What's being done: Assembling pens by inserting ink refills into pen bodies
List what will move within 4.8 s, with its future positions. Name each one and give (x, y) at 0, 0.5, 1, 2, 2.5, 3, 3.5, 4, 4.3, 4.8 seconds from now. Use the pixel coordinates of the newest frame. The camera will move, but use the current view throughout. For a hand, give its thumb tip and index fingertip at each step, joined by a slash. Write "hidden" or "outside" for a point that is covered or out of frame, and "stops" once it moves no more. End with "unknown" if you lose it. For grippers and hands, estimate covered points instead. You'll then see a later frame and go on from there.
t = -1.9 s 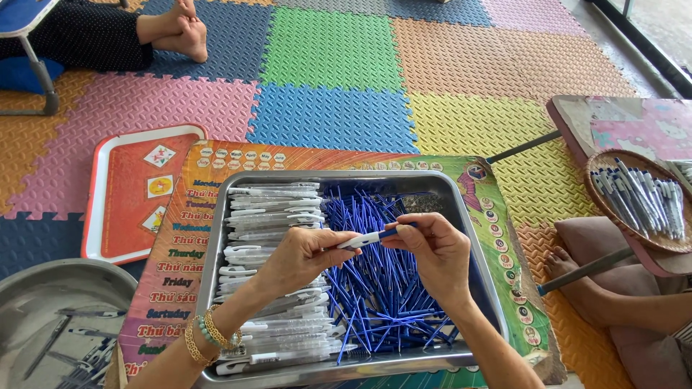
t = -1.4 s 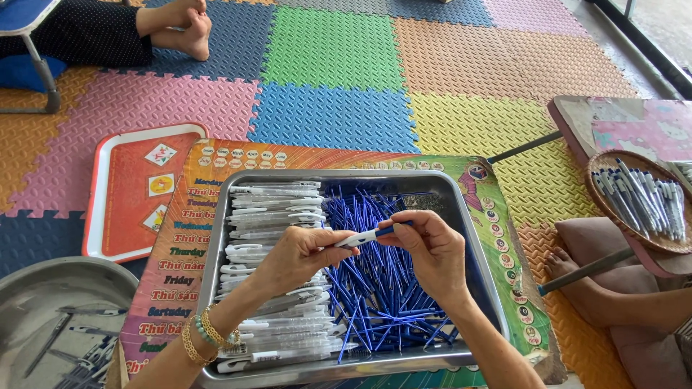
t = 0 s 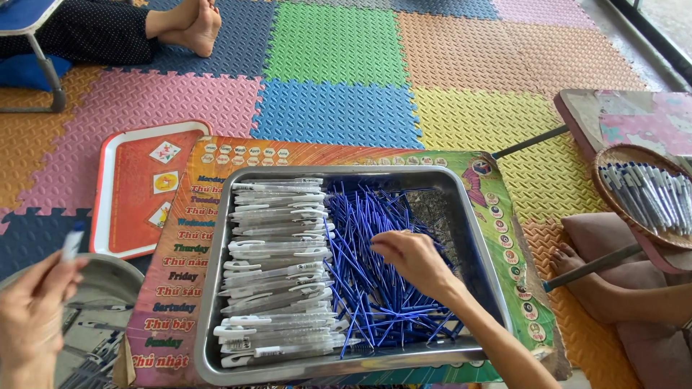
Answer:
blue ink refill: hidden hidden hidden (387, 244) (420, 225) (420, 225) (421, 229) (416, 236) (441, 230) (422, 236)
left hand: (76, 261)/(75, 249) (84, 286)/(64, 274) (235, 224)/(237, 206) (378, 247)/(376, 241) (365, 254)/(368, 245) (366, 251)/(369, 243) (368, 255)/(373, 244) (363, 246)/(366, 238) (359, 256)/(355, 242) (364, 253)/(366, 241)
right hand: (375, 249)/(372, 241) (379, 248)/(372, 247) (431, 231)/(436, 229) (381, 257)/(385, 256) (407, 232)/(404, 225) (409, 229)/(406, 224) (404, 232)/(401, 230) (397, 236)/(396, 237) (418, 231)/(417, 233) (403, 238)/(404, 238)

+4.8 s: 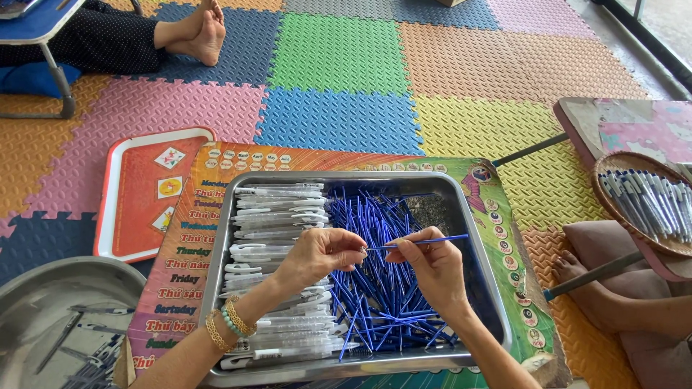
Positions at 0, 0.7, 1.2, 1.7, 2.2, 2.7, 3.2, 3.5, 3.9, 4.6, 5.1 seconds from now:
blue ink refill: (421, 242) (415, 244) (411, 244) (406, 236) (404, 227) (406, 224) (405, 224) (410, 218) (388, 211) hidden hidden
small metal spring: (364, 250) (362, 253) (363, 254) (359, 245) (358, 237) (363, 232) (361, 227) (367, 224) hidden hidden hidden
white and clear pen body: hidden hidden hidden hidden hidden hidden (321, 226) (327, 226) (341, 225) (340, 218) (349, 235)
left hand: (364, 258)/(366, 246) (363, 264)/(363, 245) (361, 262)/(364, 251) (353, 254)/(358, 241) (321, 221)/(326, 210) (282, 221)/(288, 220) (311, 231)/(318, 223) (317, 233)/(324, 224) (334, 235)/(341, 223) (338, 232)/(345, 218) (341, 246)/(351, 225)
right hand: (402, 244)/(403, 243) (398, 247)/(398, 245) (394, 247)/(394, 244) (389, 238)/(387, 239) (384, 229)/(383, 230) (388, 227)/(389, 226) (385, 224)/(384, 221) (391, 220)/(391, 217) (370, 222)/(373, 206) (373, 279)/(369, 272) (397, 236)/(392, 230)

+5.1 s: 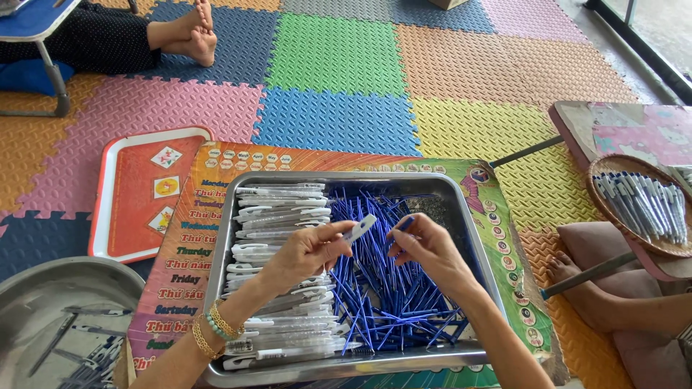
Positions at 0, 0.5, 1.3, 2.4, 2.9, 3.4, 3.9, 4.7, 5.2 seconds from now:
white and clear pen body: (351, 234) (351, 236) (351, 241) (352, 236) (349, 231) (357, 237) (357, 238) (347, 234) (242, 226)
blue pen plunger: (401, 228) (412, 220) (397, 224) (391, 223) (382, 219) hidden hidden hidden hidden
left hand: (343, 245)/(353, 224) (345, 243)/(360, 228) (353, 254)/(362, 230) (350, 252)/(358, 230) (348, 246)/(355, 224) (352, 251)/(361, 228) (351, 253)/(361, 231) (338, 234)/(353, 230) (232, 247)/(239, 224)
right hand: (399, 236)/(394, 230) (420, 217)/(423, 208) (407, 218)/(403, 211) (394, 225)/(397, 206) (393, 228)/(385, 212) (394, 224)/(389, 218) (389, 229)/(385, 224) (385, 230)/(375, 214) (355, 240)/(353, 218)

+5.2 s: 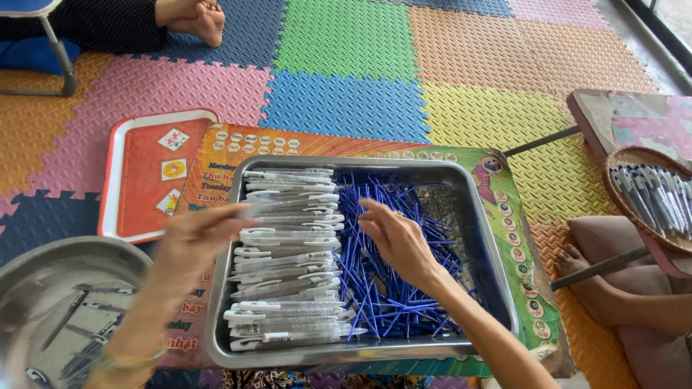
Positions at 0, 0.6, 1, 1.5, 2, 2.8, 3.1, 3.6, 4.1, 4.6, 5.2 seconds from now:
blue ink refill: hidden hidden (428, 205) (429, 241) (438, 245) (432, 247) (428, 247) (421, 243) (434, 246) (431, 242) (445, 222)
small metal spring: hidden hidden hidden hidden (396, 264) (390, 258) (387, 258) (380, 253) (381, 237) hidden hidden
white and clear pen body: hidden hidden hidden hidden hidden hidden hidden hidden (322, 206) (343, 219) (363, 220)
left hand: (238, 232)/(245, 209) (117, 263)/(101, 242) (358, 254)/(360, 255) (380, 286)/(376, 280) (388, 266)/(389, 264) (386, 260)/(388, 260) (353, 247)/(353, 234) (310, 236)/(312, 229) (301, 191)/(293, 178) (320, 206)/(313, 193) (353, 225)/(354, 218)
right hand: (363, 227)/(360, 205) (379, 232)/(368, 221) (411, 234)/(411, 237) (418, 250)/(411, 246) (429, 252)/(425, 243) (416, 252)/(414, 246) (414, 250)/(412, 247) (409, 245)/(407, 240) (415, 244)/(415, 240) (410, 239)/(413, 234) (419, 222)/(425, 218)

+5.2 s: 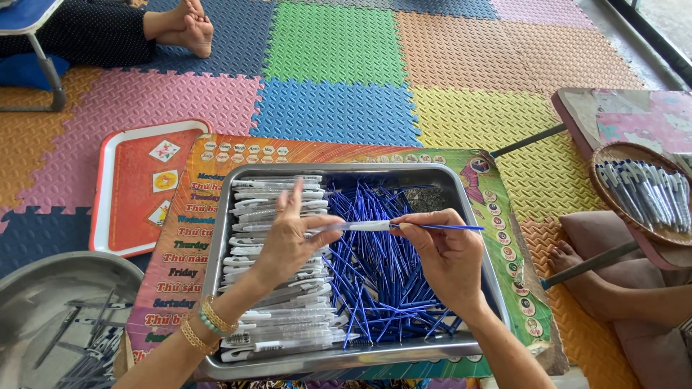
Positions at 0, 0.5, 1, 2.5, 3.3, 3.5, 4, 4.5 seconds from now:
white and clear pen body: (351, 226) (340, 213) (337, 219) (345, 249) (346, 245) stops
left hand: (341, 232)/(343, 224) (347, 233)/(358, 210) (343, 234)/(348, 210) (349, 258)/(364, 232) (350, 255)/(364, 228) (351, 255)/(365, 229) (348, 252)/(361, 224) (349, 253)/(362, 225)
right hand: (405, 226)/(410, 223) (370, 261)/(372, 253) (378, 276)/(371, 254) (381, 231)/(377, 224) (380, 229)/(381, 217) stops

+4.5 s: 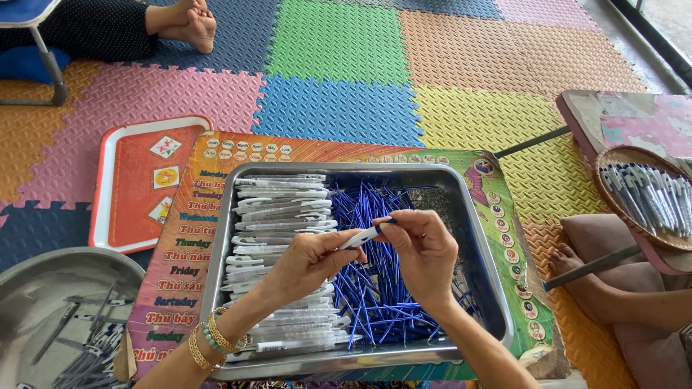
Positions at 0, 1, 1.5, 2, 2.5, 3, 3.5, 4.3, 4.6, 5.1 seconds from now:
white and clear pen body: (353, 242) (359, 235) (361, 239) (362, 247) (353, 263) (351, 259) (275, 196) (264, 229) (302, 254) (328, 256)
left hand: (353, 253)/(367, 225) (361, 248)/(375, 223) (362, 255)/(375, 233) (362, 262)/(377, 248) (351, 276)/(367, 261) (348, 278)/(364, 253) (284, 207)/(299, 209) (262, 240)/(269, 221) (300, 268)/(315, 257) (320, 271)/(329, 246)
right hand: (387, 225)/(390, 213) (392, 225)/(383, 213) (394, 221)/(390, 223) (390, 230)/(385, 230) (376, 265)/(386, 260) (379, 253)/(386, 255) (398, 232)/(388, 224) (334, 223)/(323, 213) (333, 244)/(329, 234) (351, 251)/(356, 255)

